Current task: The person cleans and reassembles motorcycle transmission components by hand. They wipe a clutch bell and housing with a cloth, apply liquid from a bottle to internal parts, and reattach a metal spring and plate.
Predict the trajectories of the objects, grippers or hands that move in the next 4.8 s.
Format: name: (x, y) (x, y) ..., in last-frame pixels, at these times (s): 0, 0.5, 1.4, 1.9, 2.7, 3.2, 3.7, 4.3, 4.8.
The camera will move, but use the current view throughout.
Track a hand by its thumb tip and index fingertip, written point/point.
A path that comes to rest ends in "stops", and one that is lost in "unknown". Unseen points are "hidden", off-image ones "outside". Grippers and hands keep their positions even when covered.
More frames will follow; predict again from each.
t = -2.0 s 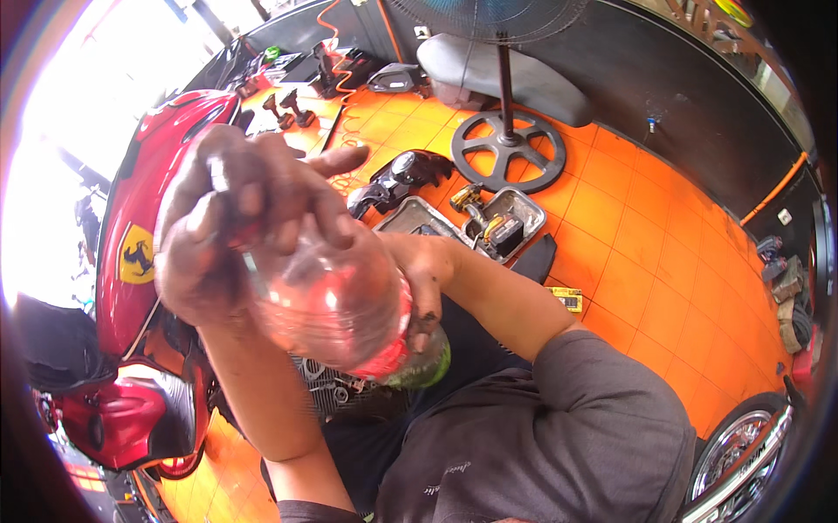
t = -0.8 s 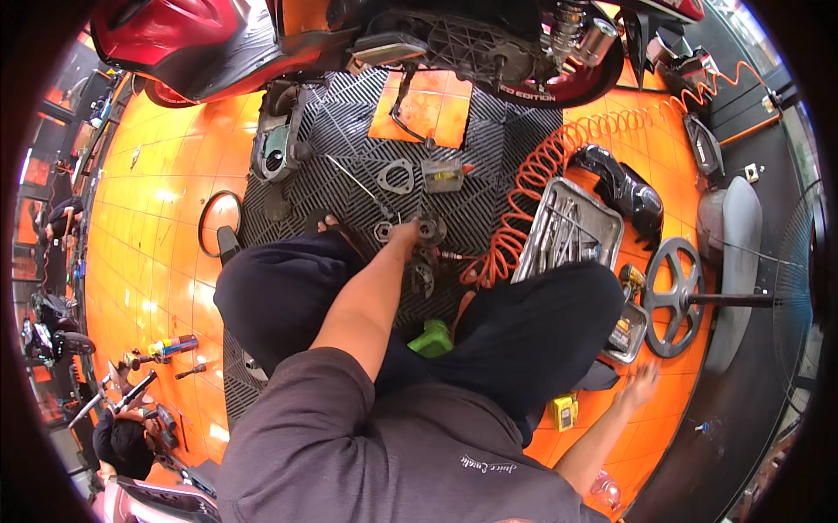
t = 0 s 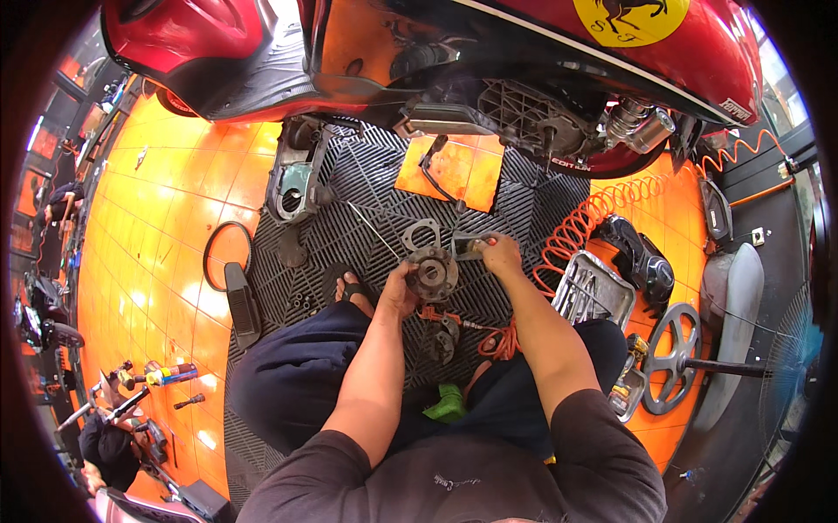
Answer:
round metal clutch plate: (431, 273) (470, 249) (482, 232) (477, 231) (454, 233) (493, 245) (481, 237) (471, 225) (480, 227)
orange-handled cleaning brush: (479, 245) (496, 260) (504, 260) (507, 252) (504, 234) (527, 241) (514, 248) (492, 261) (514, 247)
left hand: (416, 263)/(426, 256) (442, 230)/(470, 226) (459, 210)/(471, 208) (452, 211)/(462, 207) (412, 213)/(437, 211) (462, 216)/(486, 219) (458, 216)/(472, 222) (426, 210)/(452, 205) (460, 212)/(462, 209)
right hand: (478, 243)/(484, 240) (500, 252)/(500, 249) (496, 263)/(500, 249) (496, 250)/(500, 247) (498, 228)/(497, 230) (512, 244)/(517, 233) (493, 253)/(498, 236) (481, 264)/(483, 252) (499, 247)/(501, 238)

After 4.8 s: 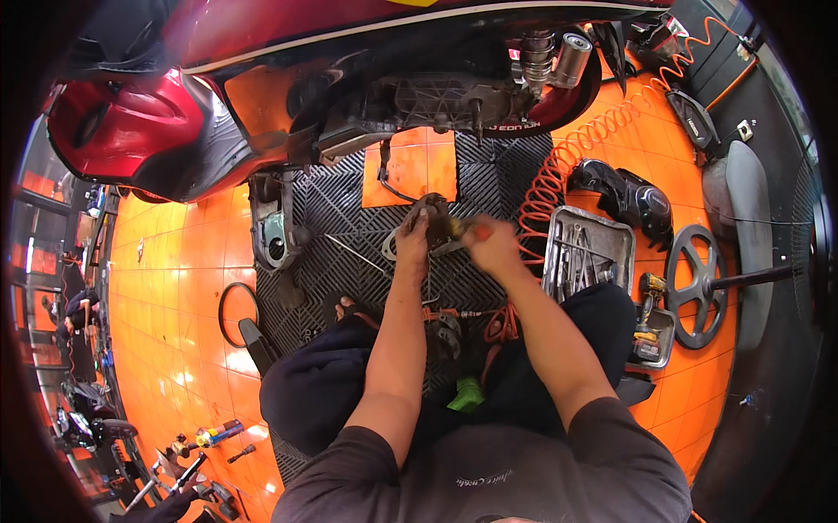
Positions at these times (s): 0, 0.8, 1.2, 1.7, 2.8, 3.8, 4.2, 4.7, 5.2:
round metal clutch plate: (431, 221) (406, 234) (417, 235) (432, 231) (432, 226) (411, 224) (418, 226) (402, 229) (389, 243)
orange-handled cleaning brush: (465, 230) (451, 240) (460, 214) (463, 215) (447, 253) (444, 244) (431, 259) (469, 216) (454, 227)
left hand: (420, 212)/(425, 208) (378, 226)/(396, 223) (386, 225)/(403, 221) (410, 215)/(421, 217) (394, 217)/(413, 214) (401, 227)/(420, 217) (406, 223)/(428, 217) (399, 230)/(413, 225) (383, 244)/(401, 236)
right hand: (462, 233)/(465, 223) (450, 241)/(455, 235) (462, 211)/(462, 213) (469, 216)/(465, 211) (453, 254)/(452, 250) (453, 239)/(450, 238) (429, 261)/(430, 249) (471, 214)/(476, 213) (453, 222)/(464, 228)

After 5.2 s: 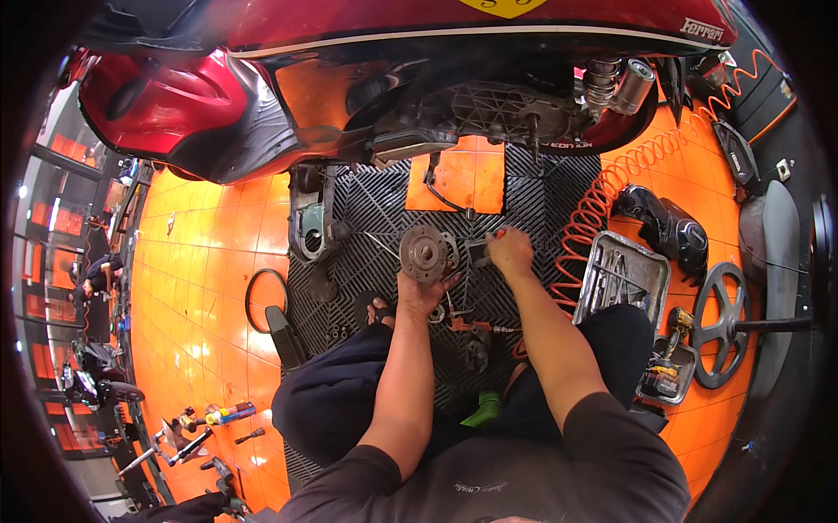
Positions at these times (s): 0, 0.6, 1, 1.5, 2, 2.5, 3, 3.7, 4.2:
round metal clutch plate: (423, 252) (468, 237) (451, 238) (453, 238) (440, 244) (454, 241) (458, 242) (424, 253) (404, 253)
orange-handled cleaning brush: (490, 241) (495, 270) (484, 269) (513, 237) (488, 249) (516, 230) (475, 273) (493, 246) (500, 252)
left hand: (417, 253)/(435, 245) (453, 233)/(472, 223) (444, 238)/(460, 226) (445, 238)/(424, 233) (425, 246)/(416, 237) (423, 231)/(442, 222) (435, 243)/(448, 229) (390, 247)/(410, 237) (370, 255)/(391, 237)
right hand: (489, 235)/(499, 243) (498, 264)/(500, 265) (495, 261)/(493, 259) (515, 234)/(514, 234) (484, 252)/(493, 248) (513, 224)/(516, 225) (472, 274)/(477, 265) (492, 239)/(510, 241) (466, 332)/(459, 308)

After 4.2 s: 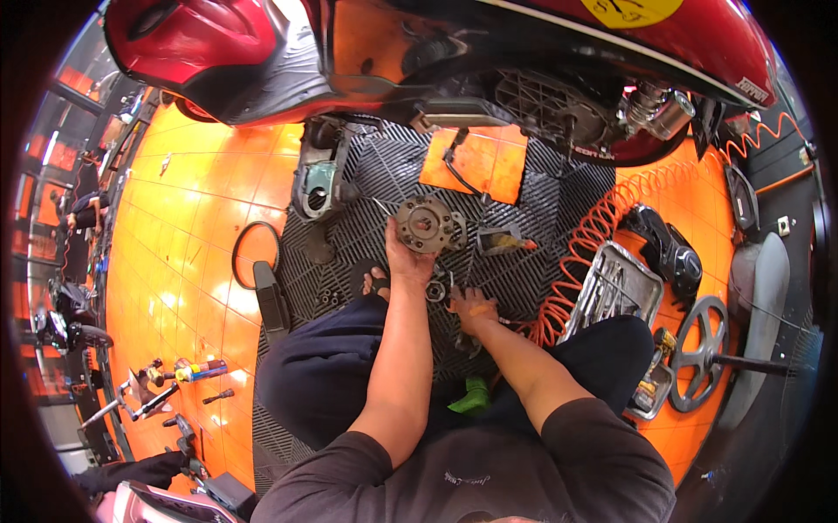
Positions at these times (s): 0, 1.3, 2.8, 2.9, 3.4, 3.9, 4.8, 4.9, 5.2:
round metal clutch plate: (423, 225) (438, 228) (426, 226) (429, 226) (445, 222) (441, 228) (407, 226) (400, 224) (423, 223)
orange air blow gun on coiled hose: (461, 309) (475, 289) (481, 288) (483, 285) (478, 274) (464, 267) (448, 298) (445, 297) (475, 295)
left hand: (388, 221)/(413, 206) (418, 213)/(430, 204) (396, 219)/(415, 200) (398, 221)/(417, 202) (416, 223)/(431, 207) (407, 220)/(431, 211) (396, 234)/(409, 221) (394, 233)/(407, 220) (397, 220)/(417, 207)
right hand: (463, 317)/(460, 292) (449, 272)/(475, 266) (467, 268)/(486, 267) (466, 271)/(484, 272) (460, 260)/(481, 260) (449, 254)/(468, 250) (434, 286)/(455, 281) (435, 283)/(456, 278) (445, 293)/(465, 289)

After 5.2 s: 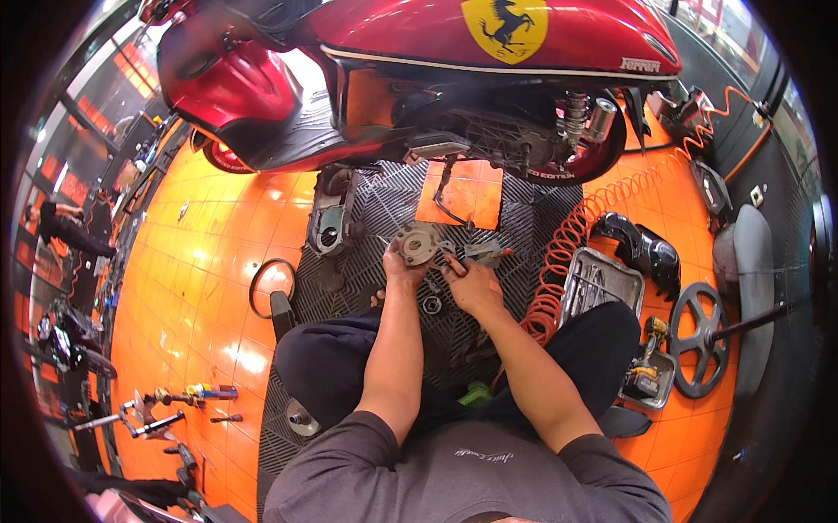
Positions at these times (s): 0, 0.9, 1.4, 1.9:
round metal clutch plate: (418, 245) (420, 240) (432, 226) (424, 231)
orange air blow gun on coiled hose: (454, 264) (445, 261) (469, 258) (475, 260)
left hand: (396, 242)/(412, 232) (400, 239)/(405, 230) (423, 221)/(424, 221) (419, 231)/(422, 225)
right hand: (436, 280)/(453, 283) (433, 271)/(438, 261) (462, 258)/(463, 257) (456, 273)/(468, 266)

